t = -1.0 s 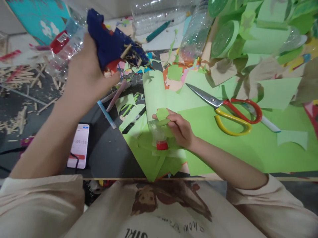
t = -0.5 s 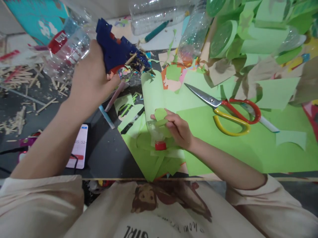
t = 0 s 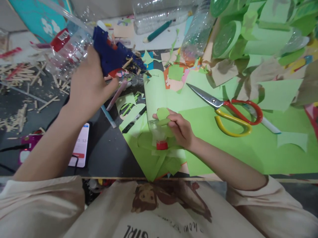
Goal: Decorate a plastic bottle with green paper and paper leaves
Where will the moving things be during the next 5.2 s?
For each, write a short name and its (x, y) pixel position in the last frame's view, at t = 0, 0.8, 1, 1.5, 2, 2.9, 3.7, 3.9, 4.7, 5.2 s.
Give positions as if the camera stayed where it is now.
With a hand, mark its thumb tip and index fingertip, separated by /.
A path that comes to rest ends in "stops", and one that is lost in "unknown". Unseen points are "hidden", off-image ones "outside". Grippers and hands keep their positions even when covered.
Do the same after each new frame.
blue hot glue gun: (121, 53) (119, 58) (114, 59) (93, 73) (67, 104) (64, 107) stops
red-capped plastic bottle wrapped in green paper: (156, 104) (156, 104) (156, 104) (156, 104) (156, 104) (160, 112) (157, 120) stops
green paper leaf cutout: (162, 116) (163, 116) (163, 116) (163, 116) (165, 116) (177, 114) (180, 83) (171, 58) (154, 85) (153, 86)
right hand: (169, 123)/(164, 131) (169, 124)/(163, 129) (169, 124)/(163, 130) (169, 123)/(165, 130) (169, 124)/(163, 128) (180, 115)/(174, 115) (176, 86)/(184, 88) (165, 61)/(172, 62) (159, 82)/(162, 93) (155, 87)/(159, 94)

